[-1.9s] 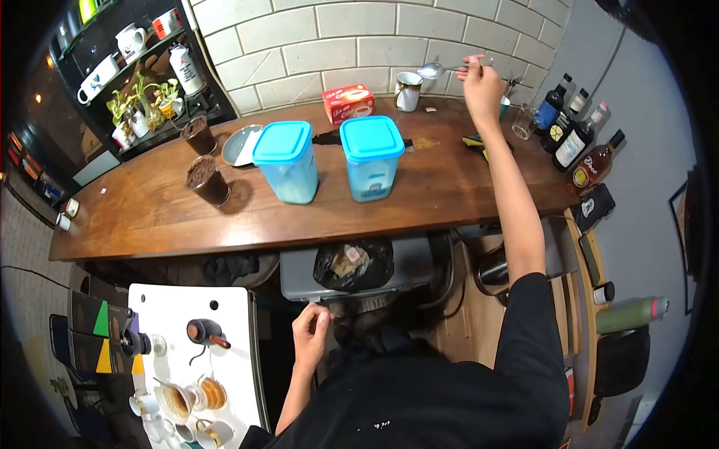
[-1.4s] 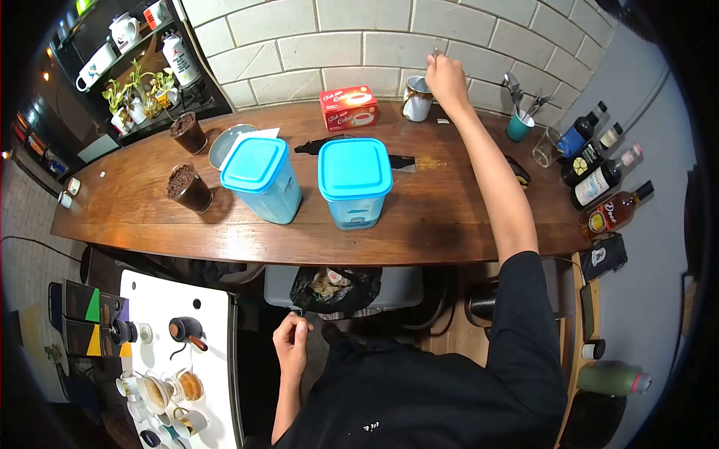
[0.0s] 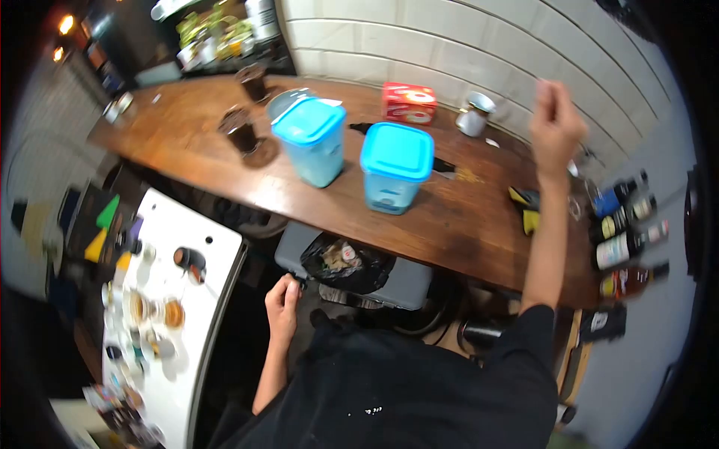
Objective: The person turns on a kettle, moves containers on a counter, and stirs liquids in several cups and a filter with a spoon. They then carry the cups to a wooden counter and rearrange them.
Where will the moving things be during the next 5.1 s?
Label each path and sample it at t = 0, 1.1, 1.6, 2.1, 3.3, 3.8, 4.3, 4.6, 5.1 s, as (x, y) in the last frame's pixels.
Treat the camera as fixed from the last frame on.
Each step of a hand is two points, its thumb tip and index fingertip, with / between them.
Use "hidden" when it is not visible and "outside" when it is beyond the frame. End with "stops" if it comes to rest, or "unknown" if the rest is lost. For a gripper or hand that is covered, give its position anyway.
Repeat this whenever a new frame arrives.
cream mug: (131, 372) (131, 372) (128, 372) (134, 373) (150, 391) (146, 392) (140, 391) (147, 390) (143, 395)
brown cup with purple interior: (134, 398) (134, 398) (134, 398) (133, 399) (129, 384) stops
teal cup with white interior: (133, 352) (133, 352) (133, 352) (133, 352) (133, 352) (133, 352) (133, 354) (135, 358) (140, 370)
left hand: (296, 282)/(297, 296) (162, 426)/(158, 428) (142, 402)/(134, 411) (139, 397)/(132, 406) (135, 387)/(129, 392) (139, 387)/(130, 390) (153, 393)/(131, 390) (157, 392)/(136, 387) (152, 394)/(131, 394)
right hand: (542, 83)/(544, 92) (152, 423)/(146, 416) (129, 382)/(112, 365) (137, 382)/(121, 367) (155, 399)/(137, 383) (154, 399)/(135, 385) (141, 362)/(123, 350) (141, 364)/(128, 355) (120, 366)/(106, 350)

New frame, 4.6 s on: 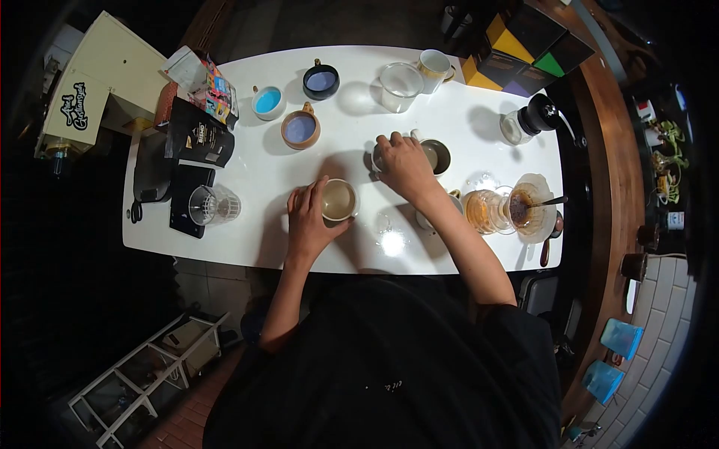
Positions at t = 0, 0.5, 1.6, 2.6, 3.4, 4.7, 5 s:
teal cup with white interior: (385, 159) (376, 183) stops
clear glass cup: (399, 86) (399, 86) (358, 122) (354, 137) stops
white mug with gold handle: (434, 70) (434, 70) (434, 70) (427, 73) (474, 133) (473, 147) (473, 147)
left hand: (348, 220)/(326, 177) (346, 222)/(310, 176) (337, 217)/(301, 183) (313, 217)/(278, 192) (322, 201)/(291, 175) (324, 220)/(315, 214) (372, 259)/(358, 258)
right hand: (381, 174)/(383, 144) (369, 146)/(383, 103) (353, 137)/(365, 95) (439, 87)/(430, 48) (494, 149)/(470, 107) (511, 109)/(516, 102) (623, 214)/(626, 214)

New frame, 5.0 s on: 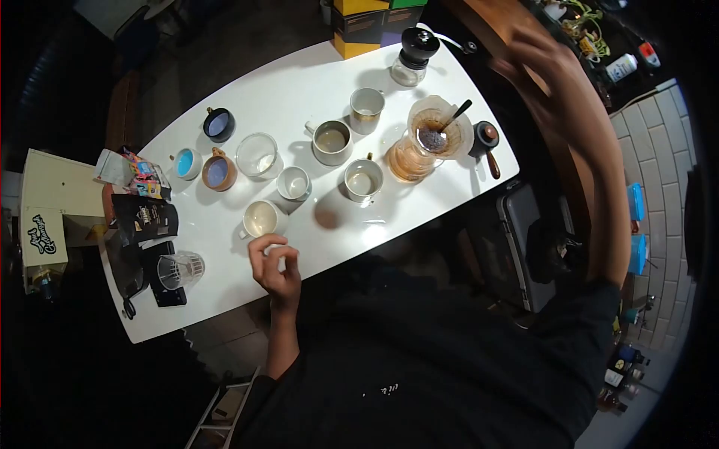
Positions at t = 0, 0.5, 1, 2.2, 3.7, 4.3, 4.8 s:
small metal stirring spoon: (453, 118) (453, 118) (453, 118) (452, 136) (459, 134) (451, 131) (445, 134)
left hand: (293, 246)/(290, 253) (395, 258)/(381, 250) (450, 196)/(434, 184) (435, 166)/(414, 143) (443, 158)/(427, 136) (440, 155)/(424, 136) (445, 154)/(430, 135)
right hand: (501, 66)/(509, 66) (501, 228)/(501, 232) (520, 138)/(516, 126) (464, 135)/(470, 133) (473, 144)/(475, 134) (468, 131)/(462, 119) (464, 138)/(461, 129)

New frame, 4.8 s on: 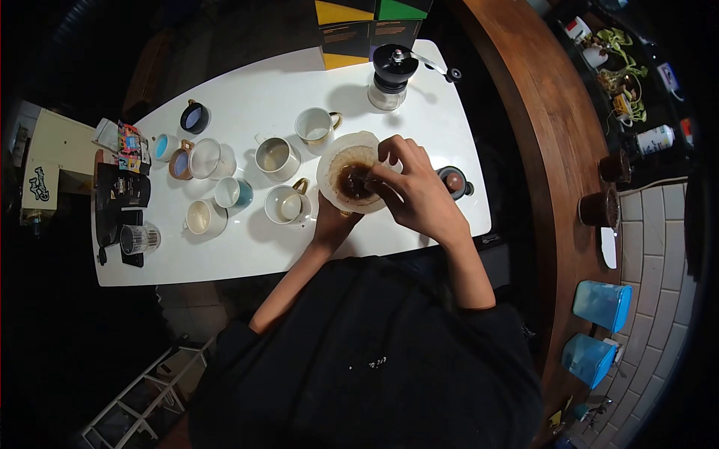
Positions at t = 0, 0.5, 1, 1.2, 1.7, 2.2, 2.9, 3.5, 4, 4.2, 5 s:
right hand: (378, 191)/(373, 180) (382, 186)/(376, 173) (377, 182)/(375, 171) (375, 186)/(374, 174) (376, 191)/(374, 180) (377, 191)/(376, 178) (378, 190)/(373, 177) (378, 180)/(379, 170) (375, 182)/(378, 171) (377, 186)/(381, 175) (383, 182)/(391, 171)

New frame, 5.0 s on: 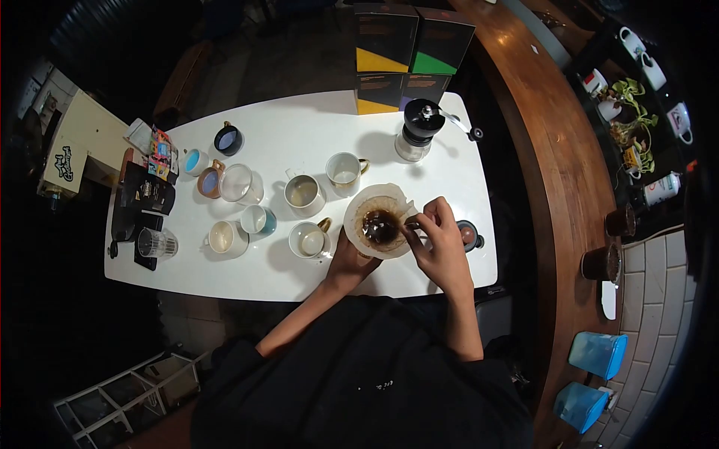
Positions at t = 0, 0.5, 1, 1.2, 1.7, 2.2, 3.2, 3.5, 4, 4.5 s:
left hand: (382, 255)/(378, 225) (372, 261)/(355, 227) (368, 268)/(348, 238) (350, 272)/(345, 259) (342, 281)/(349, 294) (370, 299)/(348, 322) (258, 378)/(263, 400) (181, 390)/(188, 407) (134, 361)/(140, 368) (95, 329)/(99, 337)
right hand: (403, 232)/(412, 224) (408, 231)/(428, 232) (457, 239)/(456, 247) (421, 262)/(425, 264) (364, 312)/(371, 307) (382, 316)/(412, 322) (283, 370)/(304, 366) (185, 384)/(195, 380) (127, 363)/(130, 359) (88, 316)/(93, 316)

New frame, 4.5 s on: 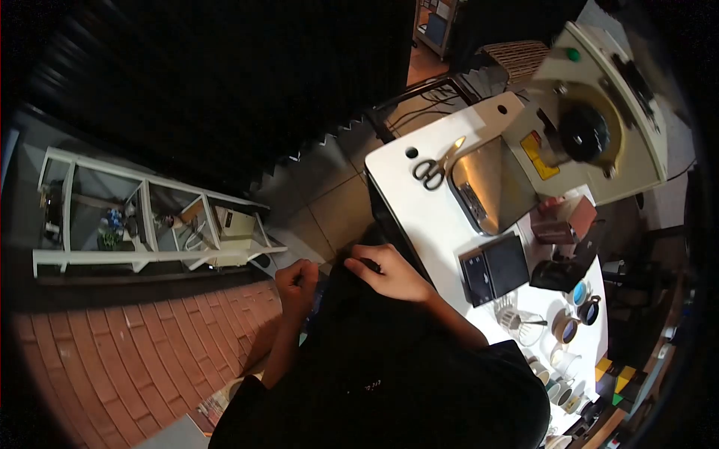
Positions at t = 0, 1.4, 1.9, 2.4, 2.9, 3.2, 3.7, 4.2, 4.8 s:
left hand: (315, 263)/(307, 279) (345, 18)/(328, 15) (362, 11)/(347, 6) (381, 8)/(367, 1) (407, 4)/outside (420, 2)/outside outside outside outside
right hand: (349, 261)/(353, 263) (358, 24)/(357, 35) (372, 9)/(369, 19) (396, 11)/(393, 20) (427, 12)/(424, 20) (440, 12)/(438, 19) outside/(460, 4) outside/(468, 1) outside/(495, 5)

